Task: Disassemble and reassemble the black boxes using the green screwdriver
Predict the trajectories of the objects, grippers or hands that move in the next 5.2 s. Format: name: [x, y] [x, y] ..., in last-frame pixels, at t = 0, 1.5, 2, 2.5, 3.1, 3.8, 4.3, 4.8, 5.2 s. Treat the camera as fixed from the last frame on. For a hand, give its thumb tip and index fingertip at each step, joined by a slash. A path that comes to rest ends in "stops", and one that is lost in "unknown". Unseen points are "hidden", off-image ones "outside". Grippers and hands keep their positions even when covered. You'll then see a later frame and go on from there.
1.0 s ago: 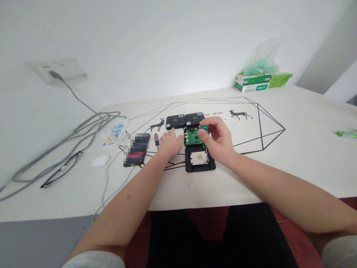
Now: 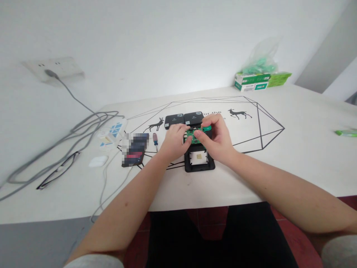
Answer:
green and black screwdriver: [205, 130] [201, 138] [203, 136] hidden hidden hidden [219, 127] stops
black box cover with label: [199, 159] [205, 160] [206, 160] [204, 157] [183, 129] [195, 128] [195, 135] stops
black box body with green circuit board: [194, 138] [194, 138] [194, 138] [194, 138] [194, 138] [194, 138] [191, 144] stops
left hand: [190, 137]/[191, 130] [203, 164]/[207, 157] [202, 165]/[204, 157] [205, 164]/[209, 153] [183, 130]/[175, 116] [179, 132]/[176, 123] [187, 137]/[186, 131] [187, 138]/[188, 133] [187, 138]/[188, 134]
right hand: [196, 132]/[203, 128] [203, 134]/[194, 132] [198, 138]/[198, 131] [216, 106]/[213, 104] [200, 123]/[199, 115] [197, 143]/[193, 123] [199, 147]/[191, 133] stops

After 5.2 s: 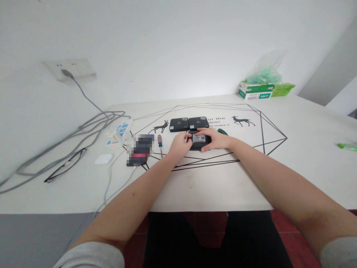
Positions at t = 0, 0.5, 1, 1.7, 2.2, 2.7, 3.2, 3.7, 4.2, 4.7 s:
left hand: [191, 142]/[192, 138] [197, 137]/[190, 129] [197, 137]/[190, 131] [197, 137]/[193, 131] [197, 137]/[193, 131] [197, 136]/[194, 131] [193, 133]/[190, 135] [195, 138]/[190, 131] [191, 135]/[187, 127] [182, 139]/[183, 139]
right hand: [201, 152]/[194, 136] [200, 151]/[193, 134] [202, 131]/[201, 124] [202, 136]/[201, 133] [203, 129]/[202, 133] [202, 138]/[200, 133] [203, 141]/[200, 136] [203, 143]/[203, 126] [203, 136]/[204, 126] [202, 138]/[204, 136]

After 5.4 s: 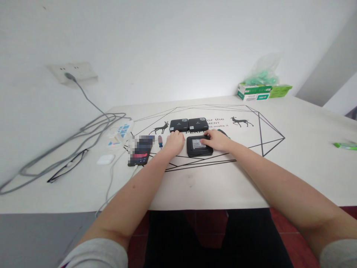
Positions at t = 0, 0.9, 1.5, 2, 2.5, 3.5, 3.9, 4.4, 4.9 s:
left hand: [182, 138]/[182, 139] [184, 139]/[188, 139] [185, 141]/[184, 144] [184, 142]/[185, 144] [188, 134]/[189, 138] [191, 135]/[190, 138] stops

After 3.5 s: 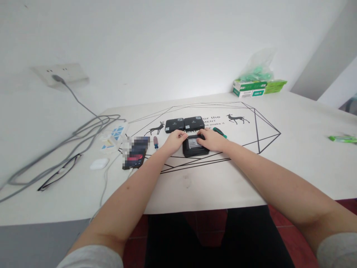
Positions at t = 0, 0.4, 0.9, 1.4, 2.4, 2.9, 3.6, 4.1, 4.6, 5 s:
left hand: [186, 135]/[186, 137] [187, 136]/[187, 138] [186, 138]/[187, 138] [187, 136]/[187, 139] [186, 134]/[187, 138] [184, 134]/[186, 138] [182, 134]/[183, 138] [188, 144]/[187, 147] [189, 146]/[187, 149] [189, 148]/[187, 150]

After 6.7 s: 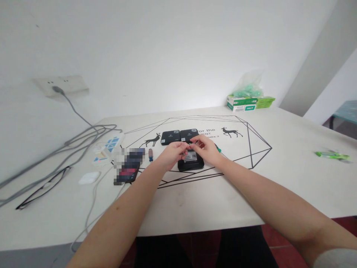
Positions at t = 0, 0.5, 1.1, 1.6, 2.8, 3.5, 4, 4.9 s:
green and black screwdriver: [219, 149] [219, 149] [215, 145] [213, 144] [188, 124] [188, 127] [184, 133] [183, 135]
left hand: [190, 142]/[190, 149] [194, 146]/[192, 153] [188, 177]/[180, 147] [194, 176]/[185, 148] stops
right hand: [192, 145]/[190, 143] [191, 150]/[192, 152] [200, 152]/[198, 155] [213, 149]/[212, 142] [186, 129]/[185, 119] [184, 131]/[186, 120] [179, 138]/[182, 126] [186, 126]/[183, 126]

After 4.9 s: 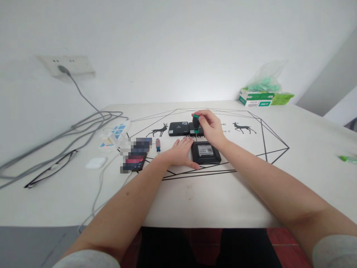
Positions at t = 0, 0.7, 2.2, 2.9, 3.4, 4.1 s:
green and black screwdriver: [196, 124] [196, 119] [203, 124] [203, 127] [199, 131] [220, 114]
left hand: [201, 169]/[195, 140] [200, 166]/[194, 141] [206, 161]/[195, 137] stops
right hand: [199, 115]/[195, 116] [192, 121]/[194, 112] [196, 123]/[203, 120] [196, 125]/[200, 121] [202, 124]/[196, 122] [217, 110]/[221, 108]

